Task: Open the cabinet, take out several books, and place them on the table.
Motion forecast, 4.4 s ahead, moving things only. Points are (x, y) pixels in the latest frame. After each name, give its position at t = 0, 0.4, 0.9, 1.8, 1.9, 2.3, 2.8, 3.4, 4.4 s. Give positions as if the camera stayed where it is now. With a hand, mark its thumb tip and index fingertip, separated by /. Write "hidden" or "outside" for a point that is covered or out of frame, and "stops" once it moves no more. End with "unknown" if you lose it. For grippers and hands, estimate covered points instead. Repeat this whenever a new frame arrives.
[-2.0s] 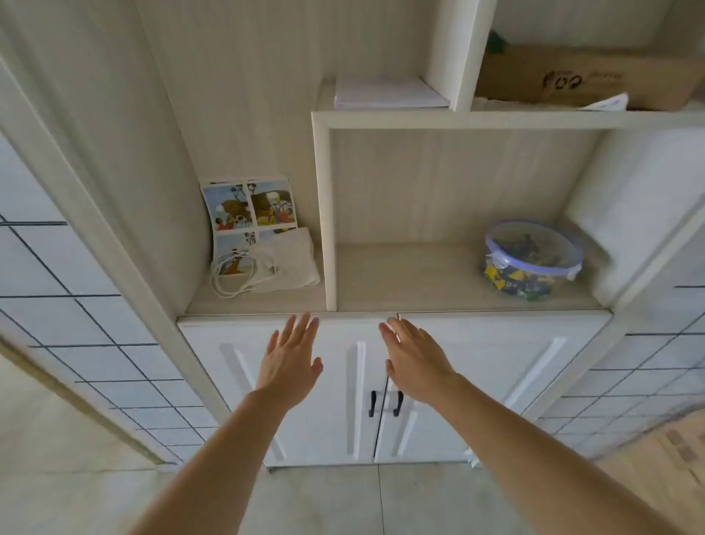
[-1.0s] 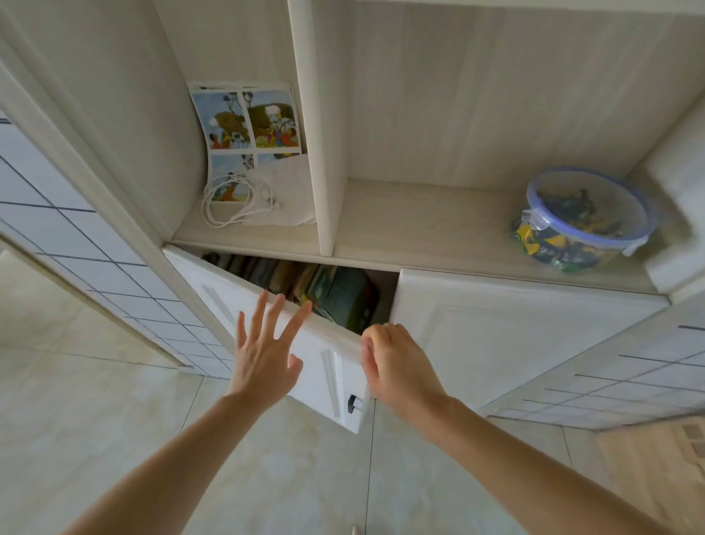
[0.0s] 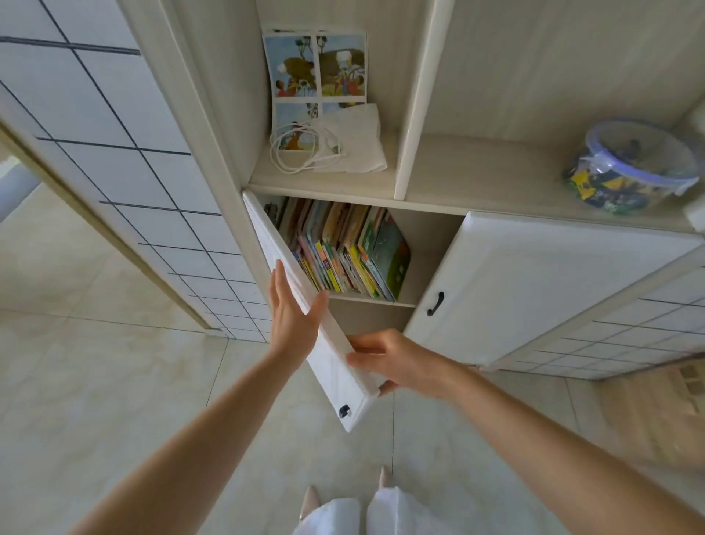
white cabinet door with black handle: (314, 325) (264, 327) (246, 332) (194, 351) stops
left hand: (326, 288)/(280, 260) (248, 322)/(235, 276) (197, 323)/(198, 284) (335, 300)/(336, 280) (353, 298)/(352, 281) (383, 292)/(370, 277) (383, 287)/(368, 274) (383, 285)/(366, 273) (394, 276)/(380, 268)
right hand: (345, 356)/(335, 340) (209, 408)/(237, 377) (130, 398)/(175, 374) (394, 303)/(393, 308) (402, 282)/(400, 289) (380, 251)/(385, 261) (350, 263)/(366, 232) (368, 262)/(375, 228) (374, 264)/(381, 232)

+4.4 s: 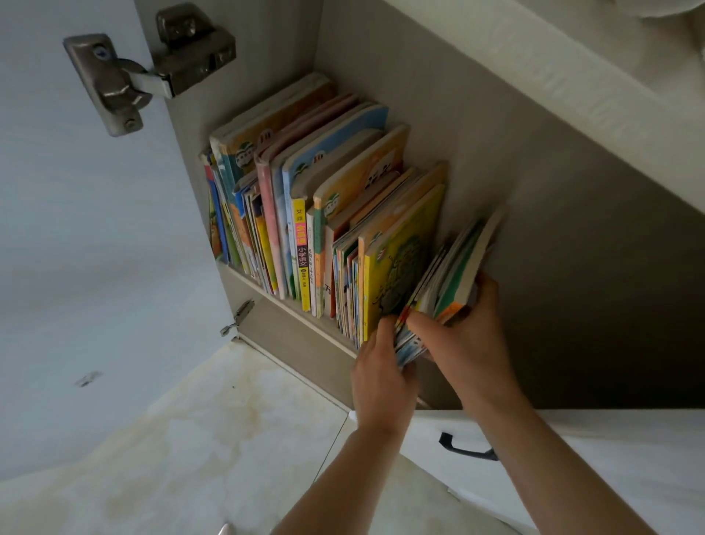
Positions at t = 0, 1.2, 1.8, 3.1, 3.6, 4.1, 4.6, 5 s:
stack of books with blue and green cover: (446, 287) (334, 349) (229, 512) hidden hidden hidden hidden hidden
left hand: (422, 349)/(404, 319) (301, 380)/(291, 351) outside/(119, 484) unknown
right hand: (401, 315)/(453, 253) (381, 370)/(396, 324) (307, 532)/(334, 451) unknown

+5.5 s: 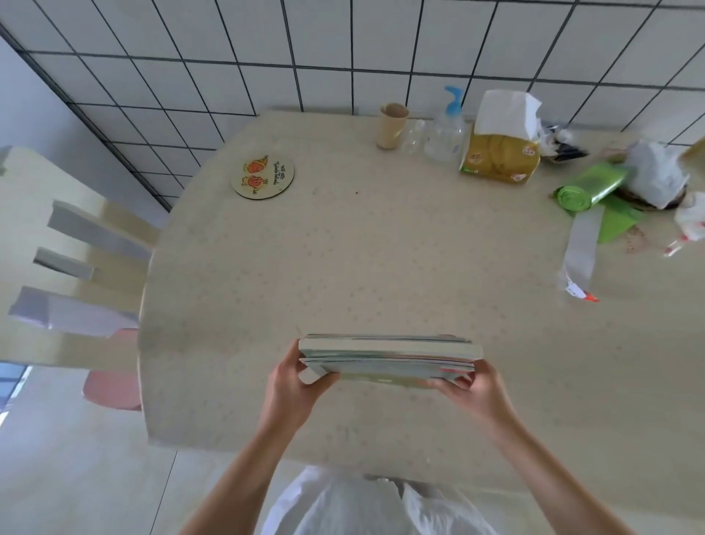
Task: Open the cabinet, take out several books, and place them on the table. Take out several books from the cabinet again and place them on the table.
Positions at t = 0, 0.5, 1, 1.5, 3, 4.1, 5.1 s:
stack of books with blue and green cover: (389, 360) (386, 353) (382, 325) (406, 318) (405, 311) (405, 311) hidden
left hand: (339, 374)/(326, 351) (337, 368)/(329, 346) (345, 354)/(336, 326) (376, 313)/(376, 309) (377, 329)/(379, 308) outside unknown
right hand: (434, 388)/(439, 359) (433, 377)/(433, 357) (441, 345)/(436, 324) (455, 323)/(451, 306) (495, 371)/(499, 348) outside unknown

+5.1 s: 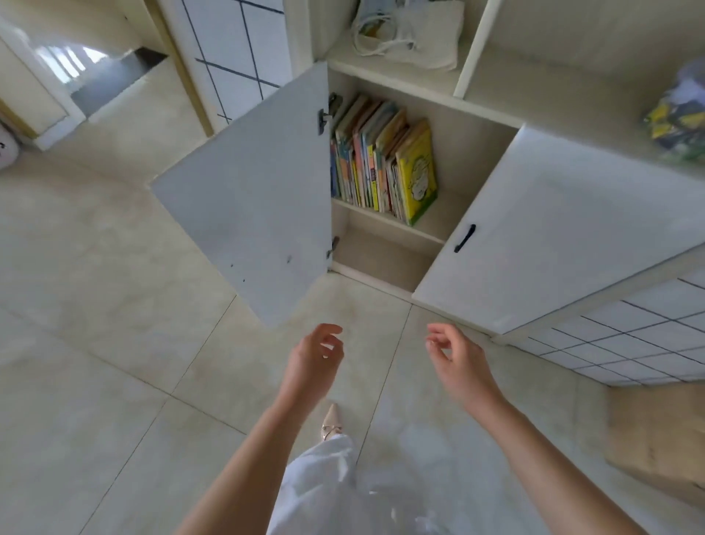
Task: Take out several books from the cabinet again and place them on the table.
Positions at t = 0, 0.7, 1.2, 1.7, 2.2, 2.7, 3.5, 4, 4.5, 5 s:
stack of books with yellow cover: (413, 173) (413, 173) (413, 173) (414, 171) (420, 167) (439, 172) (425, 194) (413, 212) (397, 216) (382, 220)
left hand: (334, 350)/(345, 335) (387, 226)/(390, 214) (394, 192)/(389, 177) (400, 192)/(390, 169) (407, 196)/(400, 173) (425, 206)/(413, 179) (415, 216)/(399, 199) (398, 221)/(388, 206) unknown
right hand: (429, 345)/(427, 333) (434, 206)/(430, 206) (406, 158)/(414, 171) (387, 154)/(398, 162) (402, 160)/(406, 159) (423, 169)/(428, 168) (412, 189)/(413, 187) (430, 200)/(432, 189) unknown

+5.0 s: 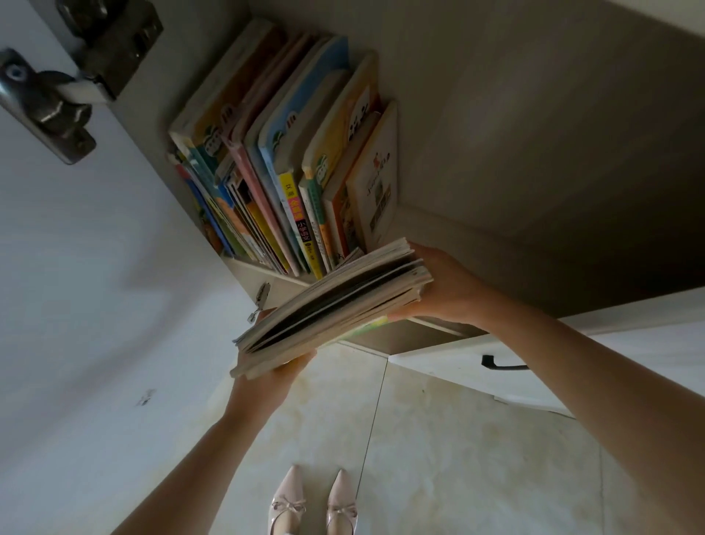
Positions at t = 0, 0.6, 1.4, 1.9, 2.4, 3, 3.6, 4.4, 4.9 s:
stack of books with yellow cover: (333, 309) (312, 456) hidden hidden hidden hidden hidden hidden hidden
left hand: (318, 349)/(301, 317) outside/(258, 443) unknown
right hand: (383, 311)/(371, 253) (388, 463)/(375, 378) unknown

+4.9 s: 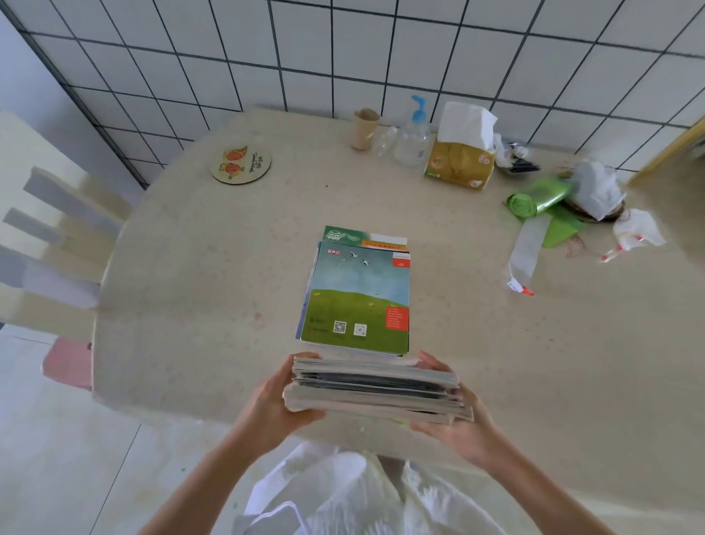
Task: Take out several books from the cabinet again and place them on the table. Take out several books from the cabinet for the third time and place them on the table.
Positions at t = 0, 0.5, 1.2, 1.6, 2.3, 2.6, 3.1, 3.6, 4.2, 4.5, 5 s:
stack of books with yellow cover: (377, 389) (376, 395) (379, 338) (368, 285) (359, 282) (360, 280) (361, 280) (359, 281) (359, 281) (359, 281) hidden
left hand: (325, 410)/(317, 358) (326, 409)/(313, 374) (333, 351)/(333, 326) (334, 272)/(329, 277) (327, 276)/(330, 279) (326, 275)/(333, 279) (338, 280)/(332, 270) (333, 273)/(325, 253) (442, 372)/(455, 358) (489, 492)/(509, 490) outside
right hand: (418, 428)/(411, 371) (438, 444)/(440, 382) (417, 354)/(414, 323) (402, 283)/(402, 277) (388, 277)/(391, 276) (388, 281)/(391, 274) (391, 294)/(396, 284) (404, 301)/(418, 286) (476, 422)/(478, 400) outside outside

